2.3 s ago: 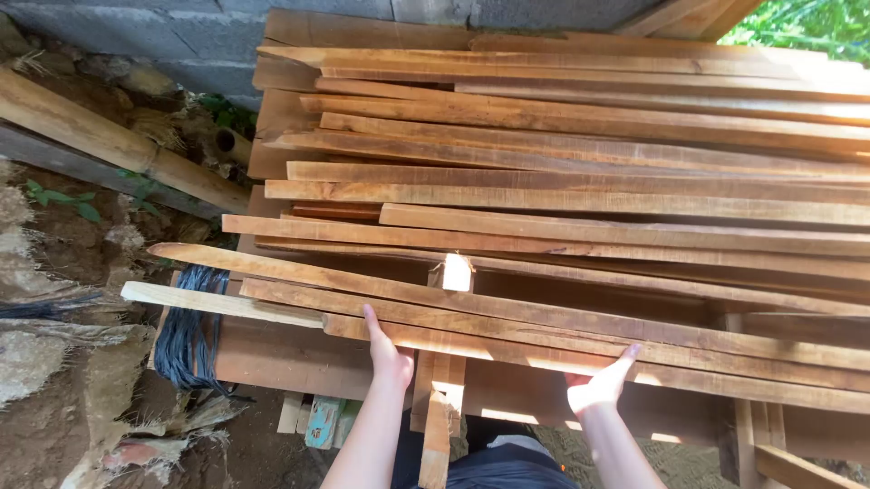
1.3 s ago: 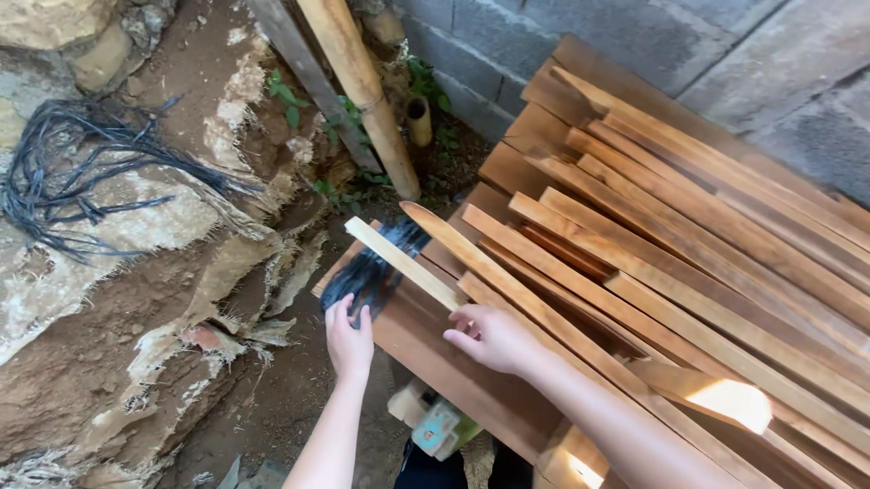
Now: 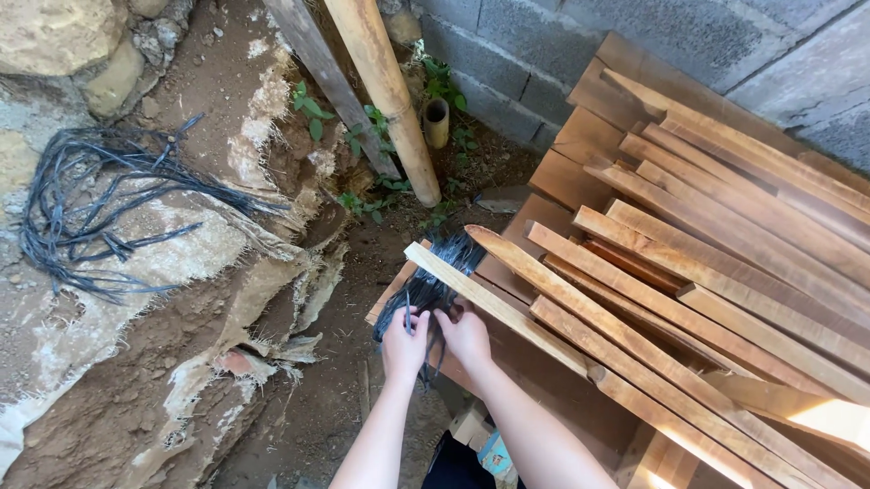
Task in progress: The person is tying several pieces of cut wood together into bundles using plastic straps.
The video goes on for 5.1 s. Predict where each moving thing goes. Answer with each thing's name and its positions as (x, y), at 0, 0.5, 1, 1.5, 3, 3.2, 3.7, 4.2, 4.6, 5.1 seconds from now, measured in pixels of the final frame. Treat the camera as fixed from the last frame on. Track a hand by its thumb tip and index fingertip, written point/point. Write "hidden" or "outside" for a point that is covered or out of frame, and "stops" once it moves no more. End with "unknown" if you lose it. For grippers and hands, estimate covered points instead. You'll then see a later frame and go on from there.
dark plastic strap: (411, 315) (455, 310) (583, 355) (507, 301) (504, 391) (514, 395) (549, 408) (641, 479) (590, 480) (618, 440)
left hand: (426, 316)/(417, 312) (429, 302)/(424, 286) (437, 306)/(425, 288) (573, 400)/(540, 341) (506, 384)/(463, 400) (525, 390)/(476, 396) (536, 405)/(541, 406) outside/(660, 466) outside/(528, 440) (627, 448)/(622, 439)
right hand: (435, 313)/(453, 306) (458, 328)/(450, 327) (654, 314)/(642, 303) (527, 323)/(508, 318) (548, 397)/(549, 395) (547, 404)/(553, 403) (581, 431)/(561, 425) (677, 484)/(669, 482) (669, 483)/(657, 472) (662, 432)/(648, 424)

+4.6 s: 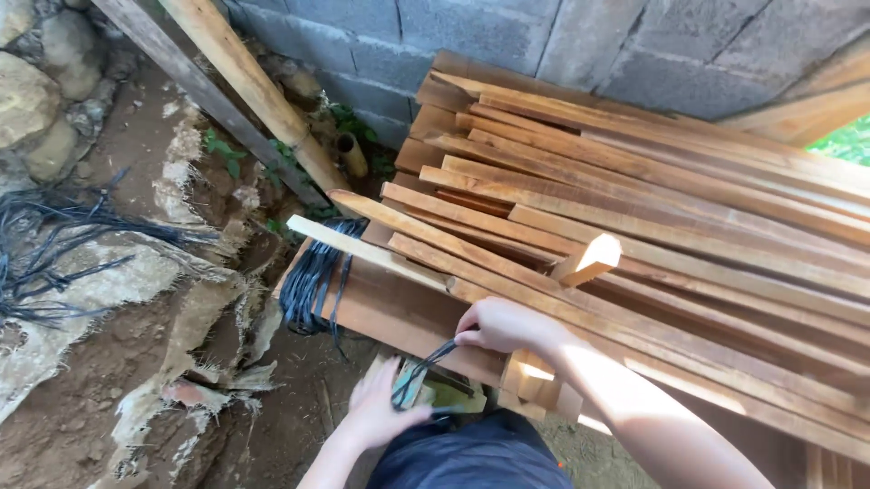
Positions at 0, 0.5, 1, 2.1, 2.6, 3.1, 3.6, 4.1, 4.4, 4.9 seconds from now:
bundle of long wooden slats: (578, 329) (578, 329) (578, 329) (545, 338) (540, 347) (542, 345) (541, 335) stops
dark plastic strap: (426, 365) (453, 337) (452, 317) (465, 337) (470, 356) (470, 363) (465, 345) (485, 349) (484, 302) (504, 301)
left hand: (427, 415)/(394, 359) (462, 343)/(465, 341) (430, 339)/(433, 332) (439, 342)/(441, 335) (444, 334)/(451, 332) (455, 333)/(467, 337) (459, 349)/(472, 362) (470, 374)/(471, 376) (502, 310)/(491, 306) (502, 292)/(501, 291)
right hand: (463, 340)/(463, 341) (476, 318)/(471, 318) (495, 247)/(498, 253) (466, 260)/(489, 286) (468, 273)/(487, 291) (471, 290)/(480, 303) (495, 248)/(487, 269) (495, 235)/(495, 252) (468, 268)/(477, 284) (506, 286)/(494, 279)

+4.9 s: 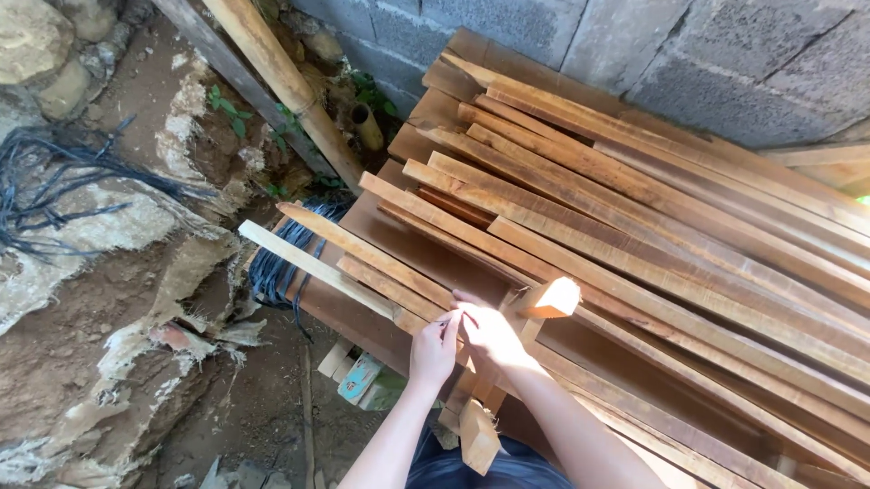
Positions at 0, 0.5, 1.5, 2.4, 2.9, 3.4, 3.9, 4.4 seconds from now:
dark plastic strap: (458, 330) (426, 374) (480, 281) (474, 286) (483, 293) (446, 308) (448, 316) (464, 283)
left hand: (457, 319)/(461, 316) (388, 404)/(389, 412) (438, 360)/(419, 349) (431, 366)/(433, 375) (430, 371)/(425, 389) (441, 317)/(425, 342) (477, 277)/(468, 269) (452, 299)/(459, 322)
right hand: (459, 317)/(452, 304) (477, 291)/(473, 292) (480, 282)/(469, 288) (473, 288)/(466, 302) (496, 274)/(484, 285) (464, 291)/(459, 304) (463, 293)/(457, 303) (464, 311)/(454, 302)

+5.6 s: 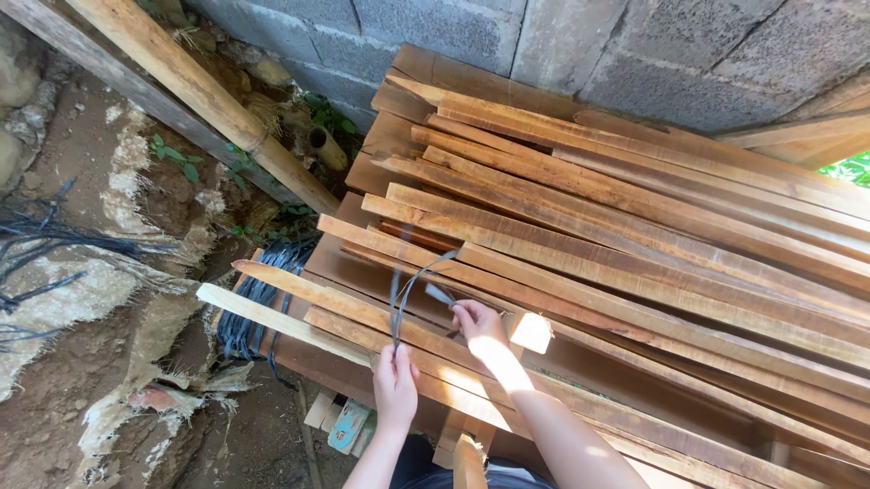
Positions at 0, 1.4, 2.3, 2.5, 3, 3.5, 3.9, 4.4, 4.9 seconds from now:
dark plastic strap: (402, 319) (436, 341) (435, 339) (434, 338) (437, 309) (429, 314) (431, 324) (430, 340) (438, 346)
left hand: (401, 351)/(414, 354) (419, 342)/(437, 354) (448, 313)/(438, 323) (447, 312)/(437, 320) (441, 351)/(449, 332) (435, 333)/(450, 331) (457, 324)/(458, 313) (454, 306)/(445, 322) (456, 318)/(448, 313)
right hand: (457, 309)/(449, 311) (460, 326)/(443, 315) (435, 349)/(434, 342) (438, 340)/(436, 335) (454, 299)/(440, 302) (446, 337)/(438, 314) (437, 335)/(433, 330) (445, 343)/(441, 339) (449, 327)/(440, 331)

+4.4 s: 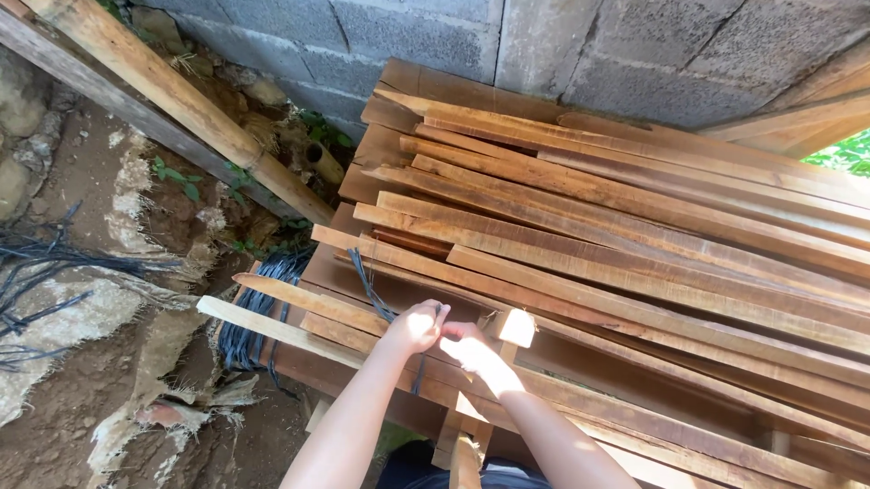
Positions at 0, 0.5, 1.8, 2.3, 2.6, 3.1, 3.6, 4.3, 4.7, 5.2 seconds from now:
left hand: (447, 308)/(439, 325) (447, 319)/(440, 314) (435, 345)/(429, 341) (431, 345)/(431, 355) (430, 352)/(427, 355) (423, 343)/(422, 344) (430, 332)/(422, 348) (421, 352)/(419, 374) (427, 352)/(427, 372) (427, 362)/(420, 364)
right hand: (440, 345)/(435, 341) (443, 329)/(435, 333) (436, 315)/(430, 329) (436, 348)/(426, 336) (442, 350)/(440, 356) (446, 352)/(436, 334) (444, 319)/(441, 330) (447, 321)/(434, 327) (447, 326)/(440, 327) (441, 330)/(434, 332)

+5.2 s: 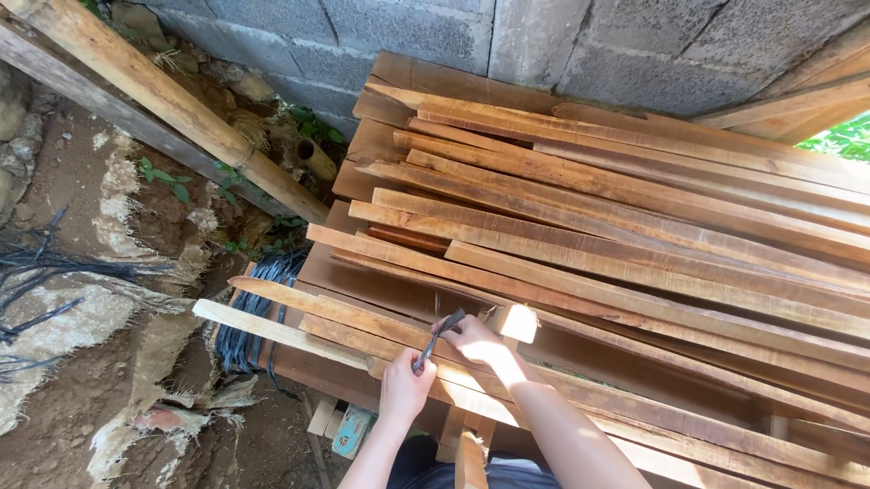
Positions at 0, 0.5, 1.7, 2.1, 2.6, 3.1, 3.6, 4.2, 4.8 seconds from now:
left hand: (429, 365)/(422, 367) (425, 359)/(422, 355) (428, 360)/(424, 355) (423, 356)/(421, 349) (429, 355)/(429, 349) (430, 355)/(429, 350) (431, 368)/(428, 386) (430, 364)/(433, 379) (435, 352)/(437, 355)
right hand: (441, 332)/(435, 335) (446, 335)/(435, 337) (434, 362)/(441, 355) (443, 347)/(440, 339) (446, 350)/(440, 344) (450, 332)/(449, 339) (455, 317)/(449, 327) (445, 308)/(436, 325) (443, 315)/(435, 331)

